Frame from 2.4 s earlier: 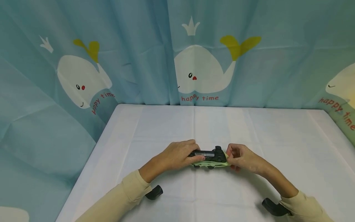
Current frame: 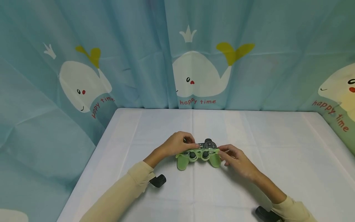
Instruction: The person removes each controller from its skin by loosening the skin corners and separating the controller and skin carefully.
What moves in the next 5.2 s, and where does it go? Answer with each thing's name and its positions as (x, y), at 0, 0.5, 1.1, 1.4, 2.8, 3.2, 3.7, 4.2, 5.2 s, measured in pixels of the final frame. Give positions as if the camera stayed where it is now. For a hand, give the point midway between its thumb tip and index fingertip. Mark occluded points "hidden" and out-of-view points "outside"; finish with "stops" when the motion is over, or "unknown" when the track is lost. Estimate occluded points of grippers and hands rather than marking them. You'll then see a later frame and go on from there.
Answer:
left hand: (197, 147) (195, 152) (194, 148) (193, 146) (194, 150) (193, 152) (194, 152) (194, 157) (191, 158)
right hand: (219, 152) (213, 153) (203, 151) (202, 152) (197, 150) (196, 150) (194, 151) (194, 153) (195, 162)

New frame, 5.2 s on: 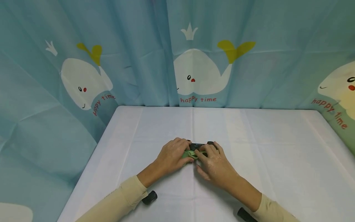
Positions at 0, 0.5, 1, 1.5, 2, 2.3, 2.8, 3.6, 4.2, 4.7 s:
left hand: (191, 155) (194, 152) (202, 154) (201, 154) (200, 155) (201, 155) (200, 154) (184, 158) (183, 160) (183, 161)
right hand: (196, 160) (206, 153) (209, 154) (207, 152) (206, 148) (205, 150) (208, 160) (215, 161) (216, 167) (215, 165)

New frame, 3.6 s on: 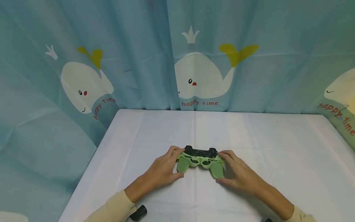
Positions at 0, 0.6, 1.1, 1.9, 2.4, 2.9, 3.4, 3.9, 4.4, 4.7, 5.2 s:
left hand: (185, 163) (183, 165) (183, 167) (183, 165) (182, 165) (183, 166) (183, 166) (180, 167) (178, 169) (180, 166) (179, 166)

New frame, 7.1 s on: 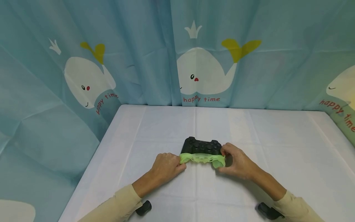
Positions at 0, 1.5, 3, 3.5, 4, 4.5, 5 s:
left hand: (179, 166) (194, 149) stops
right hand: (220, 164) (224, 160) (217, 156) (216, 156) (221, 158) (221, 159) (221, 164)

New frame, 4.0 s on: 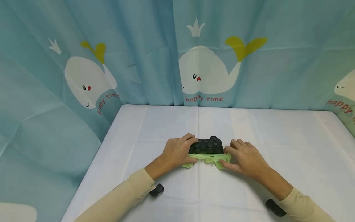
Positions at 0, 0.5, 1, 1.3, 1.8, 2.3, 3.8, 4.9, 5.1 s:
green silicone controller skin: (207, 158) (208, 158) (207, 159) (207, 158) (205, 162) (199, 175) (193, 171) (210, 170) (212, 169)
left hand: (198, 151) (198, 149) (197, 149) (198, 147) (199, 147) (200, 152) (187, 163) (203, 162) (204, 163)
right hand: (224, 160) (224, 161) (224, 165) (219, 172) (223, 162) (211, 173) (224, 150) (214, 168) (218, 168)

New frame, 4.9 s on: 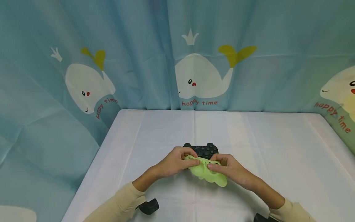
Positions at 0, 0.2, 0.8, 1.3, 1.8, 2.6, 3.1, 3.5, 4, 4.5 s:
green silicone controller skin: (205, 170) (207, 169) (212, 174) (217, 180) (207, 170) (235, 179) (264, 168) (270, 161) (268, 166) (267, 177)
left hand: (199, 162) (199, 163) (202, 173) (201, 174) (203, 168) (217, 175) (246, 162) (252, 153) (258, 172) (248, 185)
right hand: (209, 168) (213, 167) (220, 164) (226, 164) (213, 161) (246, 164) (275, 158) (285, 153) (282, 161) (285, 166)

